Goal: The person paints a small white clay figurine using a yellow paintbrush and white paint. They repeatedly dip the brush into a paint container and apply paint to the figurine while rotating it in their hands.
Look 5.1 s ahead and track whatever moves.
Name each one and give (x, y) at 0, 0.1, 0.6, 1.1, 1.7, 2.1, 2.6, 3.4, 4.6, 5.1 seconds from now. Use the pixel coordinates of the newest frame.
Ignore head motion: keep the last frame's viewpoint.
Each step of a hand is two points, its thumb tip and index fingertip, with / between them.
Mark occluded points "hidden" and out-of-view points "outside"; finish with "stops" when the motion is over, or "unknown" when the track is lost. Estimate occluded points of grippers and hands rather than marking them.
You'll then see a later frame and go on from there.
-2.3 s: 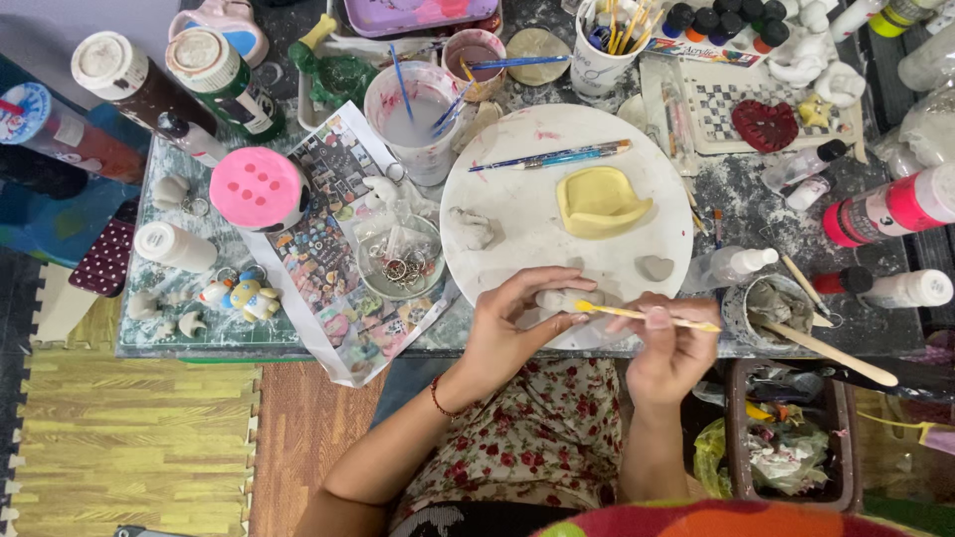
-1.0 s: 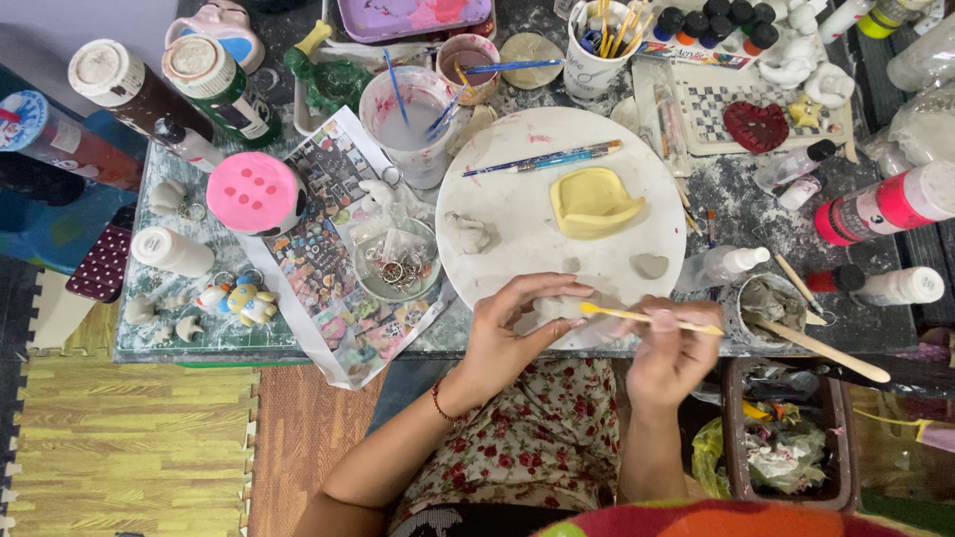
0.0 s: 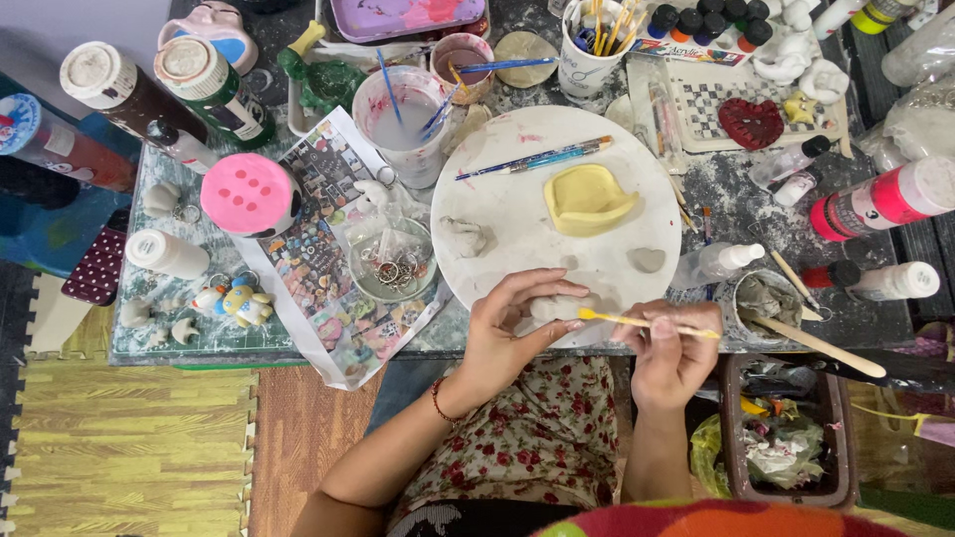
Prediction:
yellow sculpting tool: (648, 324) (664, 322) (648, 328) (663, 321) (635, 316) (656, 309) (681, 304) (615, 303) (578, 320) (581, 316)
gray clay figurine: (558, 309) (561, 309) (558, 309) (559, 309) (559, 307) (562, 309) (557, 296) (559, 286) (523, 276) hidden
small gray clay piece: (646, 260) (646, 260) (646, 260) (646, 260) (646, 260) (646, 260) (646, 260) (646, 260) (642, 297) (606, 310)
left hand: (571, 327)/(563, 275) (569, 327)/(564, 275) (570, 327)/(567, 275) (570, 327)/(571, 279) (574, 331)/(574, 283) (575, 331)/(575, 284) (562, 313)/(559, 265) (563, 307)/(561, 260) (538, 293)/(530, 256) (607, 328)/(614, 289)
right hand: (662, 319)/(665, 317) (680, 314)/(681, 314) (662, 320)/(665, 320) (679, 309)/(682, 314) (646, 315)/(649, 316) (667, 302)/(670, 307) (692, 295)/(695, 303) (590, 317)/(601, 296) (635, 298)/(634, 293) (622, 299)/(616, 296)

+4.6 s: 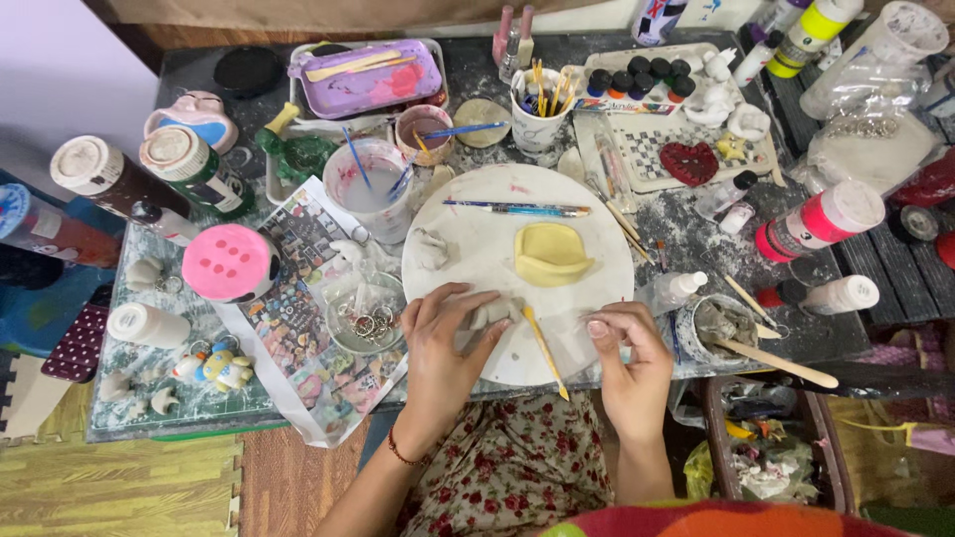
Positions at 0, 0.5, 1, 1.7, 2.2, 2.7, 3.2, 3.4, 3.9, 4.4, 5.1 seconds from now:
yellow sculpting tool: (545, 351) (547, 346) (550, 342) (742, 351) (714, 349) (717, 345) (700, 335) (699, 346) (723, 344) (689, 334) (714, 320)
small gray clay piece: (597, 324) (560, 336) (589, 263) (608, 307) (609, 311) (609, 310) (610, 306) stops
left hand: (505, 328)/(494, 295) (566, 354)/(566, 317) (595, 283)/(596, 247) (603, 322)/(614, 295) (601, 328)/(614, 300) (598, 324)/(611, 299) (602, 326)/(617, 299) stops
right hand: (593, 325)/(592, 321) (577, 327)/(573, 324) (552, 356)/(562, 340) (768, 357)/(738, 345) (723, 341)/(733, 340) (730, 338)/(734, 341) (707, 334)/(715, 328) (710, 333)/(715, 332) (737, 333)/(742, 336) (696, 327)/(708, 324) (721, 301)/(713, 309)

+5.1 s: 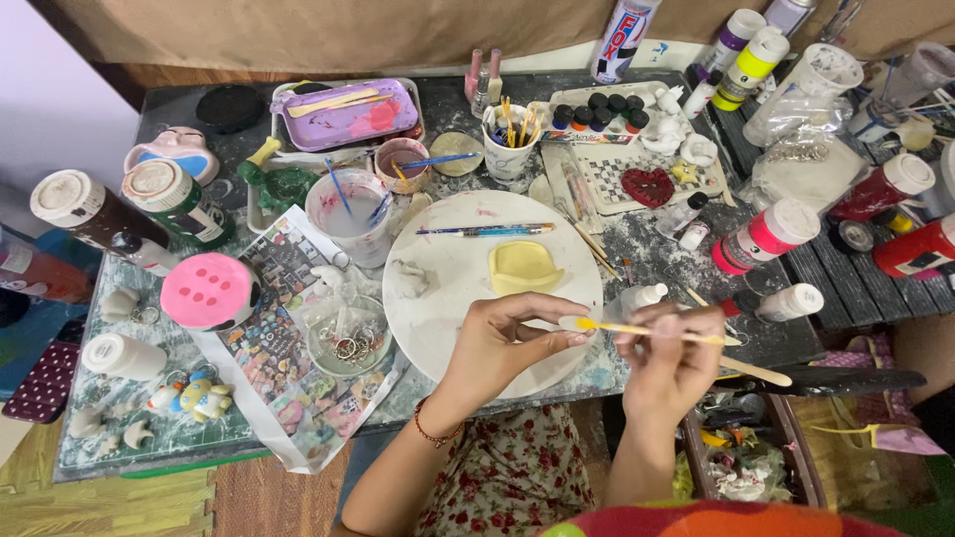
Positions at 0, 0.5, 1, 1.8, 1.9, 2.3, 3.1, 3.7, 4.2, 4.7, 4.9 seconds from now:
yellow sculpting tool: (658, 333) (645, 347) (664, 342) (528, 356) stops
small gray clay piece: (573, 324) (570, 321) (568, 318) (548, 291) (553, 290) (539, 281) (569, 305) (569, 307) (450, 301) (444, 303) (441, 301)
small clear spray bottle: (636, 303) (636, 303) (636, 303) (636, 303) (636, 303) (700, 328) (614, 393) (618, 404) (626, 337) (600, 351) (600, 351)
left hand: (568, 340)/(577, 314) (564, 336)/(575, 309) (565, 333)/(573, 309) (548, 307)/(551, 280) (553, 305)/(558, 279) (538, 295)/(544, 269) (568, 321)/(574, 292) (565, 320)/(573, 292) (455, 309)/(456, 288) (446, 316)/(444, 291) (445, 315)/(443, 291)
right hand: (669, 317)/(664, 325) (657, 335)/(665, 334) (683, 332)/(685, 340) (612, 326)/(659, 302) (617, 310)/(668, 307) (687, 330)/(724, 306) (585, 391)/(621, 356) (591, 399)/(630, 372) (608, 335)/(667, 308) (468, 369)/(478, 315) (466, 362)/(476, 320)

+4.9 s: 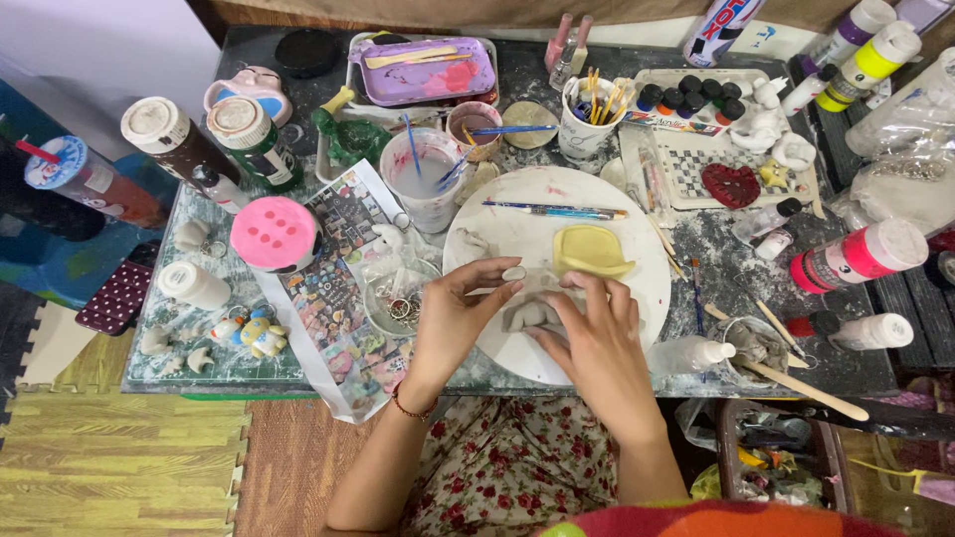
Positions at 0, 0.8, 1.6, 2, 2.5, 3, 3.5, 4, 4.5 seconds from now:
gray clay figurine: (530, 315) (554, 333) (550, 338) (553, 334) (556, 340) (552, 348) (595, 299) (658, 287) (659, 306)
small gray clay piece: (513, 273) (548, 318) hidden hidden hidden hidden hidden hidden hidden
left hand: (515, 288)/(516, 263) (540, 334)/(550, 304) (550, 364)/(557, 312) (555, 352)/(556, 311) (556, 359)/(564, 320) (562, 382)/(569, 314) (590, 321)/(598, 255) (645, 343)/(663, 243) (645, 326)/(658, 284)
right hand: (530, 338)/(547, 298) (551, 352)/(589, 306) (554, 362)/(595, 309) (555, 355)/(587, 316) (557, 357)/(592, 326) (552, 368)/(598, 337) (589, 332)/(653, 284) (644, 307)/(718, 283) (660, 321)/(713, 277)

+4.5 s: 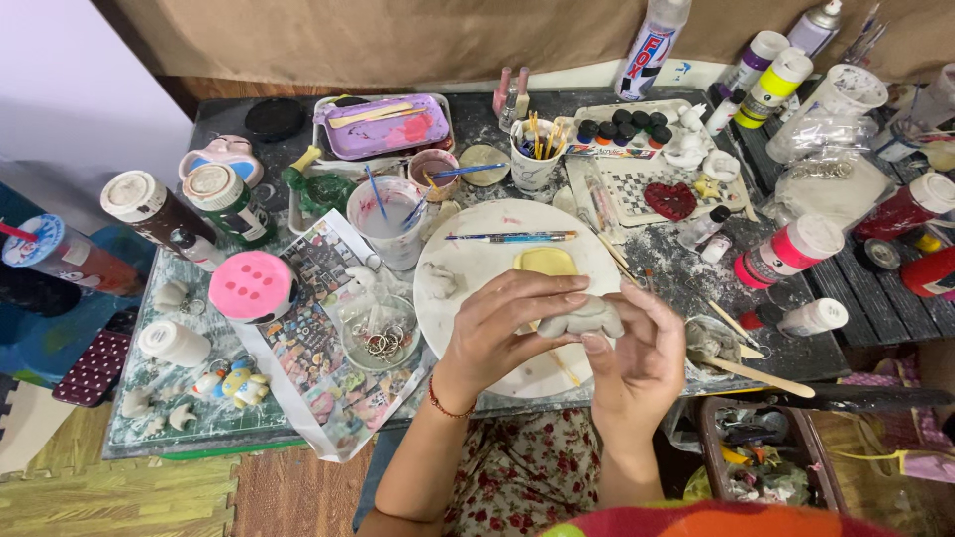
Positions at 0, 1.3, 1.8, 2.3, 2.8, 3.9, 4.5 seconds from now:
yellow sculpting tool: (561, 362) (561, 362) (561, 362) (580, 348) (651, 319) (677, 351) (674, 353)
gray clay figurine: (582, 319) (586, 292) (532, 260) (563, 291) (554, 288) (573, 321) (567, 313)
left hand: (576, 339)/(576, 299) (580, 317)/(588, 274) (539, 283)/(535, 240) (562, 317)/(572, 267) (560, 313)/(566, 268) (579, 347)/(589, 315) (579, 337)/(593, 303)
right hand: (590, 333)/(631, 288) (602, 314)/(619, 282) (544, 360)/(564, 345) (577, 353)/(587, 341) (663, 336)/(659, 323) (697, 348)/(698, 352) (685, 351)/(693, 349)

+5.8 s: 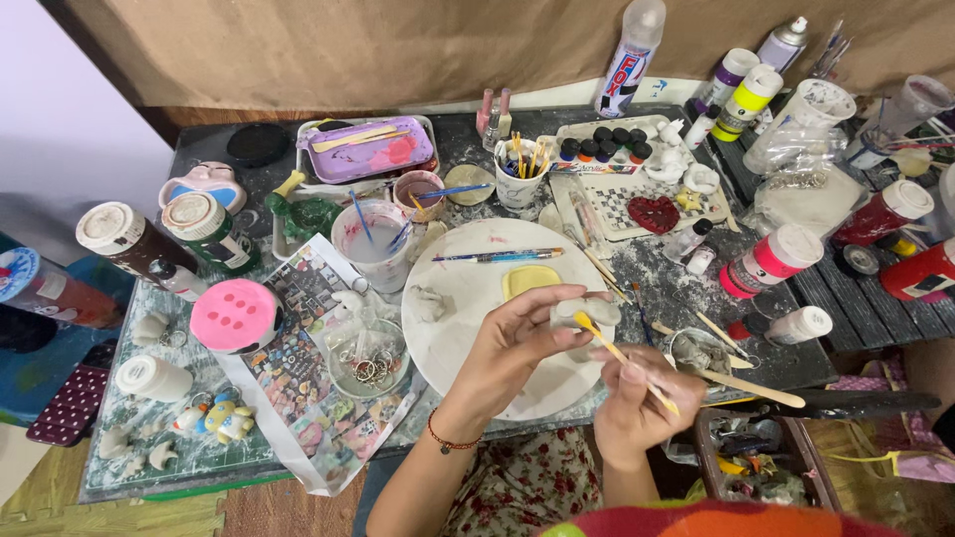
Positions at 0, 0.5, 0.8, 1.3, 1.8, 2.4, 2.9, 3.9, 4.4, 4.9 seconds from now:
yellow sculpting tool: (627, 362) (629, 368) (631, 363) (628, 371) (628, 365) (646, 374) (657, 375) (644, 379) (639, 371) (631, 376)
gray clay figurine: (585, 313) (584, 309) (583, 309) (582, 306) (585, 308) (588, 313) (573, 306) (563, 307) stops
left hand: (567, 332)/(583, 295) (548, 306)/(576, 284) (549, 307)/(577, 285) (549, 307)/(577, 284) (554, 311)/(582, 279) (570, 314)/(596, 275) (549, 313)/(569, 266) (555, 318)/(564, 260) stops
right hand: (636, 372)/(658, 370) (639, 369)/(659, 368) (641, 366)/(661, 363) (637, 370)/(660, 368) (637, 362)/(659, 363) (655, 369)/(676, 370) (669, 371)/(684, 372) (652, 368)/(670, 371) (649, 362)/(663, 369) (642, 372)/(660, 373)

